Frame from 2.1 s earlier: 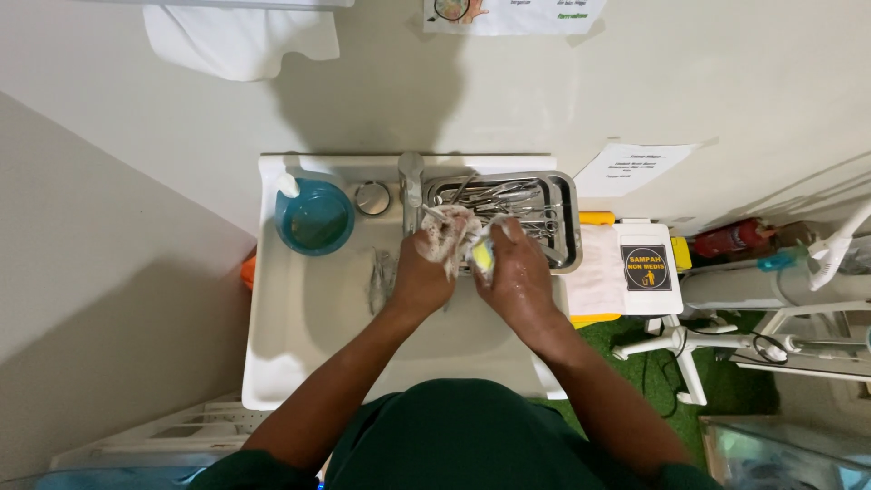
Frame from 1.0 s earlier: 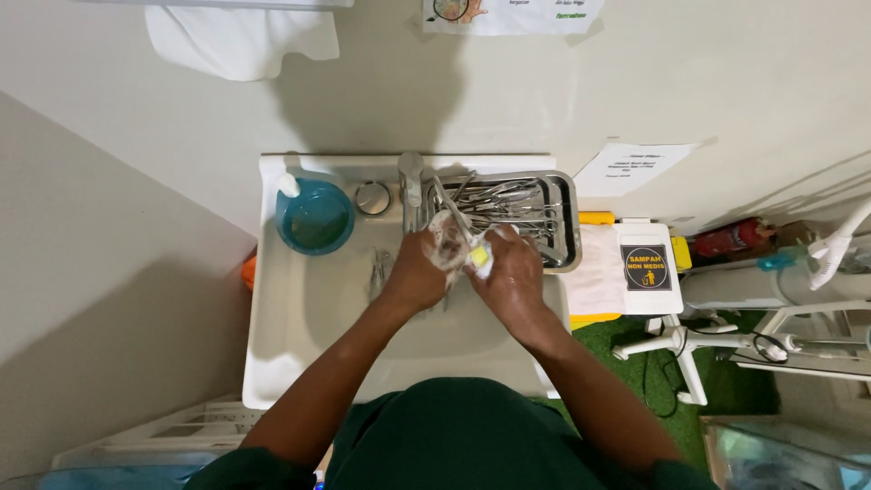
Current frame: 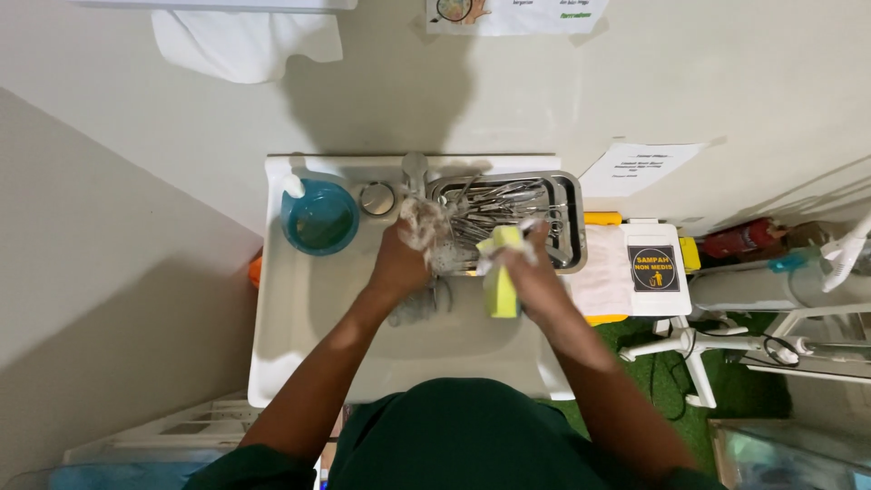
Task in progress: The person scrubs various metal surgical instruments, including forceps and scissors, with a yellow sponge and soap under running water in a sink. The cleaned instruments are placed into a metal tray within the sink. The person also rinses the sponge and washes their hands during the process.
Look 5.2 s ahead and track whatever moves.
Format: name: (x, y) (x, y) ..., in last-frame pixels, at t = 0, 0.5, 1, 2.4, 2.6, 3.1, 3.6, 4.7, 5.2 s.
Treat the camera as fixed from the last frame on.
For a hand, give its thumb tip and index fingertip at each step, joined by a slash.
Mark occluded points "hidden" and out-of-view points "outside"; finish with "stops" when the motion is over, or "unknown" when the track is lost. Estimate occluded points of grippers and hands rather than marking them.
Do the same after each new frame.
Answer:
yellow sponge: (505, 272) (467, 214) (476, 225) (500, 210) (490, 207) (538, 174) (500, 226) (502, 172) (496, 196)
ring-handled metal forceps: (435, 229) (446, 213) (463, 187) (436, 209) (433, 209) (422, 201) (427, 203) (478, 233) (479, 230)
left hand: (434, 235)/(429, 214) (459, 219)/(461, 200) (432, 185)/(459, 175) (452, 225)/(460, 206) (447, 231)/(452, 212) (447, 219)/(454, 204) (445, 215)/(453, 202) (462, 260)/(476, 237) (470, 253)/(474, 235)
right hand: (489, 255)/(507, 229) (459, 229)/(474, 187) (483, 240)/(480, 202) (506, 222)/(507, 189) (492, 220)/(495, 191) (529, 182)/(541, 159) (523, 231)/(494, 208) (510, 199)/(500, 166) (510, 213)/(492, 177)

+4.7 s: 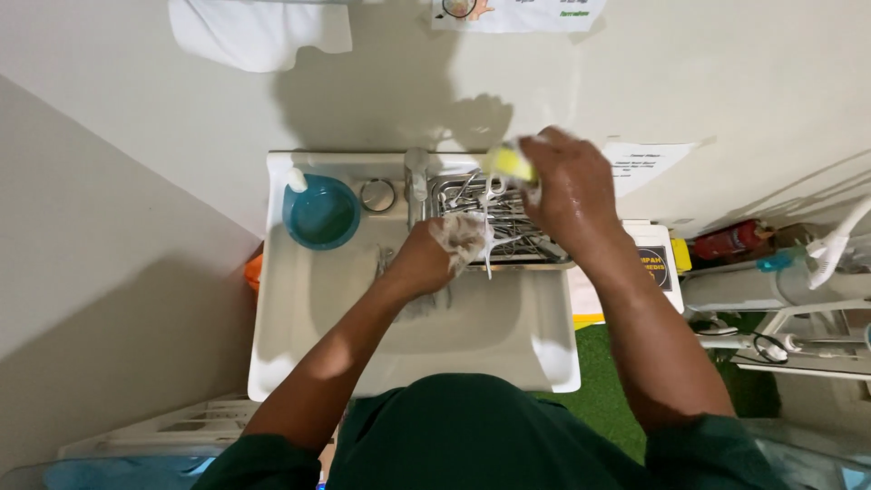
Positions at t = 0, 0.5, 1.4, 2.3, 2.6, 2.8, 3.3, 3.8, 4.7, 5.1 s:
yellow sponge: (513, 165) (506, 189) (490, 190) (501, 196) (456, 249) (454, 265) (484, 266) (474, 260) (498, 258) (469, 294)
ring-handled metal forceps: (486, 227) (487, 224) (459, 210) (415, 198) (399, 194) (386, 188) (400, 185) (398, 196) (436, 221) (422, 214)
left hand: (470, 254)/(485, 232) (479, 246)/(482, 229) (465, 233)/(473, 228) (441, 221)/(447, 218) (423, 220)/(433, 215) (401, 184)/(413, 173) (430, 192)/(436, 182) (428, 204)/(438, 189) (433, 244)/(442, 244) (436, 239)/(448, 233)
right hand: (520, 192)/(511, 159) (520, 205)/(504, 170) (515, 207)/(493, 175) (504, 210)/(496, 174) (480, 264)/(463, 234) (479, 274)/(456, 246) (482, 247)/(489, 236) (483, 275)/(472, 248) (503, 256)/(500, 218) (478, 301)/(464, 272)

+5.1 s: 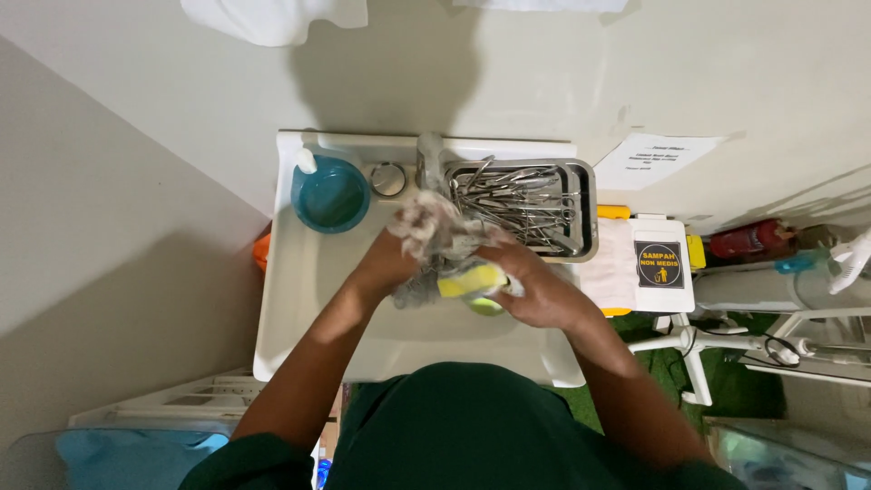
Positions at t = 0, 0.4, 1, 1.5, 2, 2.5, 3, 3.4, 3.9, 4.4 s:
yellow sponge: (475, 286) (460, 287) (452, 293) (493, 295) (542, 297) (533, 299) (493, 333) (551, 297) (556, 293) (567, 282)
ring-handled metal forceps: (433, 201) (420, 203) (422, 197) (421, 199) (428, 211) (423, 217) (408, 253) (372, 275) (380, 270) (380, 270)
left hand: (445, 228)/(457, 222) (437, 228)/(449, 210) (436, 212)/(450, 204) (433, 208)/(453, 202) (446, 219)/(467, 214) (444, 233)/(451, 224) (427, 272)/(428, 254) (370, 287)/(363, 282) (478, 221)/(464, 224) (466, 217)/(460, 221)
right hand: (483, 293)/(471, 263) (471, 300)/(456, 258) (453, 307)/(446, 275) (479, 266)/(487, 239) (453, 265)/(475, 229) (452, 264)/(463, 233) (461, 289)/(471, 275) (578, 257)/(557, 256) (572, 286)/(563, 283) (587, 267)/(570, 259)

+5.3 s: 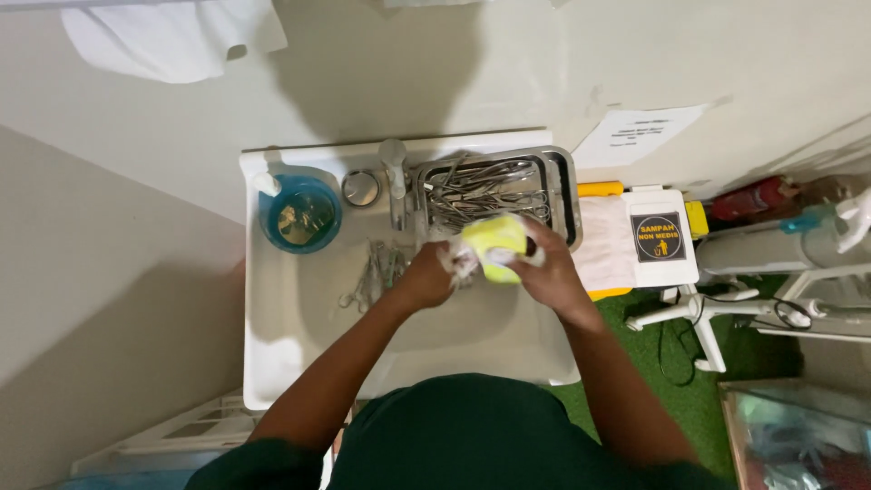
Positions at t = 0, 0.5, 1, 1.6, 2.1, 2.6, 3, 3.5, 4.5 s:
yellow sponge: (495, 246) (505, 202) (512, 191) (474, 215) (461, 210) (430, 220) (433, 245) (444, 278) (451, 265)
slender metal instrument: (464, 250) (453, 228) (454, 228) (449, 251) (423, 251) (396, 210) (398, 202) (400, 215) (399, 208)
left hand: (468, 255)/(471, 257) (430, 263)/(439, 260) (432, 265)/(443, 258) (427, 285)/(432, 285) (430, 244)/(435, 257) (399, 207)/(420, 196) (390, 201)/(411, 182) (392, 201)/(410, 195) (391, 186)/(412, 179)
right hand: (509, 256)/(505, 235) (507, 206)/(511, 171) (514, 194)/(519, 159) (484, 231)/(479, 192) (473, 215)/(468, 194) (440, 252)/(431, 208) (457, 261)/(432, 227) (474, 286)/(441, 258) (473, 280)/(441, 256)

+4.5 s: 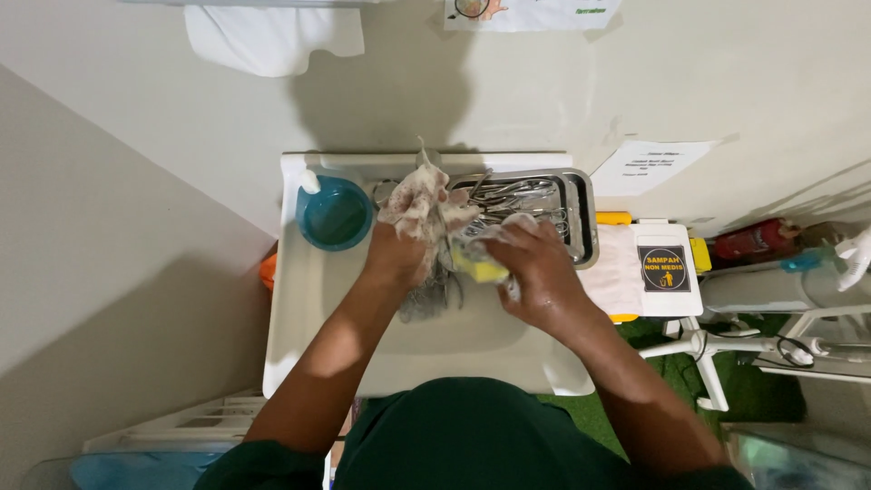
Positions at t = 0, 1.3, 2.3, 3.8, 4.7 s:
yellow sponge: (482, 263) (498, 241) (485, 224) (623, 244) (622, 275)
slender metal instrument: (435, 207) (474, 224) (461, 225) (414, 281) hidden
left hand: (430, 185)/(448, 180) (470, 261)/(477, 258) (446, 267)/(450, 267) (419, 287)/(410, 291) (484, 214)/(482, 219)
right hand: (501, 278)/(473, 253) (504, 258)/(498, 213) (494, 239)/(494, 209) (639, 243)/(653, 221) (635, 281)/(638, 263)

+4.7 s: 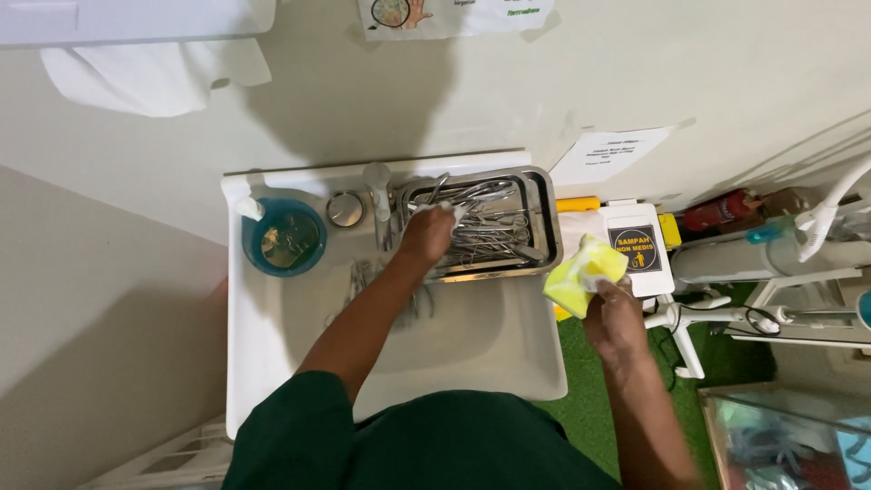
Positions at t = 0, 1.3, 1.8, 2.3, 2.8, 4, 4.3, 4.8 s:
yellow sponge: (584, 276) (346, 312) (329, 330) (314, 337) (334, 329) (395, 267) (381, 266) (410, 279)
chrome faucet lever: (376, 176) (391, 164) (394, 171) stops
left hand: (445, 221)/(445, 226) (343, 298)/(343, 301) (330, 315)/(328, 319) (317, 322)/(311, 328) (335, 315)/(328, 326) (382, 262)/(384, 265) (377, 252)/(379, 265) (402, 269)/(399, 275)
right hand: (596, 282)/(599, 262) (407, 191)/(391, 197) (410, 248)/(401, 247) (401, 241)/(389, 243) (452, 234)/(432, 242) (424, 247)/(408, 244) (414, 247)/(401, 246) (436, 256)/(417, 250)

